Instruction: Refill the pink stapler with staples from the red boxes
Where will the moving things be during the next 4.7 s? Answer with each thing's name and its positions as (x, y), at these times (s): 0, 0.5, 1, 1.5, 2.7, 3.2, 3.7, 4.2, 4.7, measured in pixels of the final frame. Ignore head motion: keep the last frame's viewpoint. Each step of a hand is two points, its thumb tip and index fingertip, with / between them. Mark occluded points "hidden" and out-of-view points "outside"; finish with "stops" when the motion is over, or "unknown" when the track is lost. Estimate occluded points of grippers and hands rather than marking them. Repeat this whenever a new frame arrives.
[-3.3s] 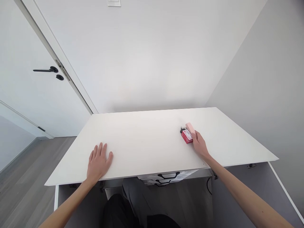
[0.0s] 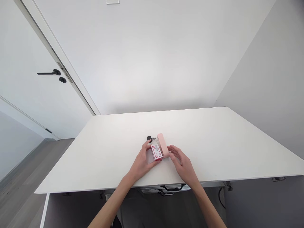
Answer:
pink stapler: (163, 145) (163, 145) (163, 145) (163, 145) (163, 145) (164, 147) (161, 152) (159, 158) (160, 158)
black-headed key: (150, 139) (150, 139) (150, 139) (150, 139) (124, 136) (122, 140) stops
red staple box: (156, 151) (120, 148) (111, 151) (108, 157) (107, 160) stops
red staple box: (139, 153) (121, 151) (112, 154) (115, 152) stops
red staple box: (139, 156) (122, 154) (121, 145) stops
left hand: (160, 161)/(150, 140) (125, 153)/(114, 141) (117, 154)/(105, 140) (112, 158)/(103, 143) (133, 144)/(130, 134) (142, 150)/(145, 141) (155, 155)/(155, 153) (158, 163)/(155, 161) (159, 165)/(155, 162)
right hand: (171, 154)/(169, 146) (171, 156)/(169, 148) (171, 156)/(169, 149) (171, 156)/(170, 149) (171, 156)/(170, 149) (164, 157)/(167, 148) (165, 158)/(164, 151) (159, 161)/(159, 156) (160, 162)/(161, 157)

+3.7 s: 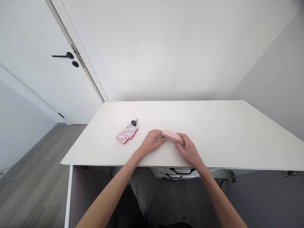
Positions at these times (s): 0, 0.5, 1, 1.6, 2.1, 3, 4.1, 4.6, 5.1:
pink stapler: (172, 137) (171, 141) (172, 141) (176, 140) (176, 141) (175, 142) (170, 141) (172, 137) (152, 121)
strip of staples: hidden hidden hidden hidden hidden (165, 147) (156, 132) (152, 131) (152, 132)
left hand: (167, 139)/(167, 137) (170, 145)/(167, 144) (172, 146)/(166, 145) (175, 150)/(171, 147) (174, 147)/(174, 144) (173, 147)/(171, 147) (155, 130)/(154, 130) (151, 129)/(150, 129) (153, 131)/(152, 131)
right hand: (177, 142)/(175, 136) (171, 144)/(171, 139) (172, 144)/(172, 141) (177, 143)/(174, 139) (177, 143)/(174, 139) (177, 143)/(174, 139) (175, 143)/(173, 138) (176, 140)/(176, 137) (154, 126)/(155, 116)

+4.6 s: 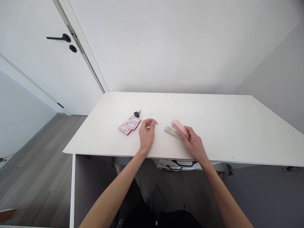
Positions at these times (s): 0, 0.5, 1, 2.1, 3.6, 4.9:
pink stapler: (177, 129) (155, 113) (144, 109) stops
red staple box: (125, 129) (125, 129) (125, 129) (125, 130) (149, 134) (164, 143)
strip of staples: (156, 123) (156, 123) (156, 124) (158, 121) (157, 130) (155, 137)
left hand: (155, 120)/(154, 121) (157, 122)/(156, 123) (154, 122)/(152, 122) (130, 132)/(121, 124) (152, 137)/(148, 130) (152, 138)/(152, 131)
right hand: (181, 133)/(180, 130) (158, 118)/(159, 108) (160, 119)/(158, 124) (158, 123)/(158, 123) (159, 132)/(157, 132) (157, 138)/(156, 137)

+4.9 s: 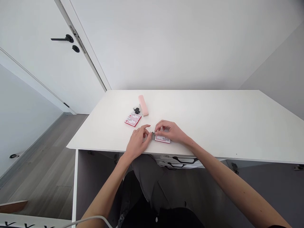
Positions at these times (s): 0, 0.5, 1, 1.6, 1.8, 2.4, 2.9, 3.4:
red staple box: (162, 139) (163, 139) (162, 139) (162, 138) (158, 135) (138, 131) (123, 128) (124, 129)
left hand: (151, 133)/(151, 127) (151, 132)/(152, 127) (155, 136)/(155, 129) (162, 143)/(160, 134) (157, 140)/(154, 132) (137, 135)/(134, 128) (122, 131)/(118, 121) (145, 138)/(138, 141)
right hand: (155, 133)/(155, 133) (156, 129)/(155, 130) (157, 128)/(156, 130) (162, 121)/(160, 124) (163, 119)/(161, 123) (159, 124)/(158, 128) (159, 125)/(158, 128) (162, 125)/(161, 129)

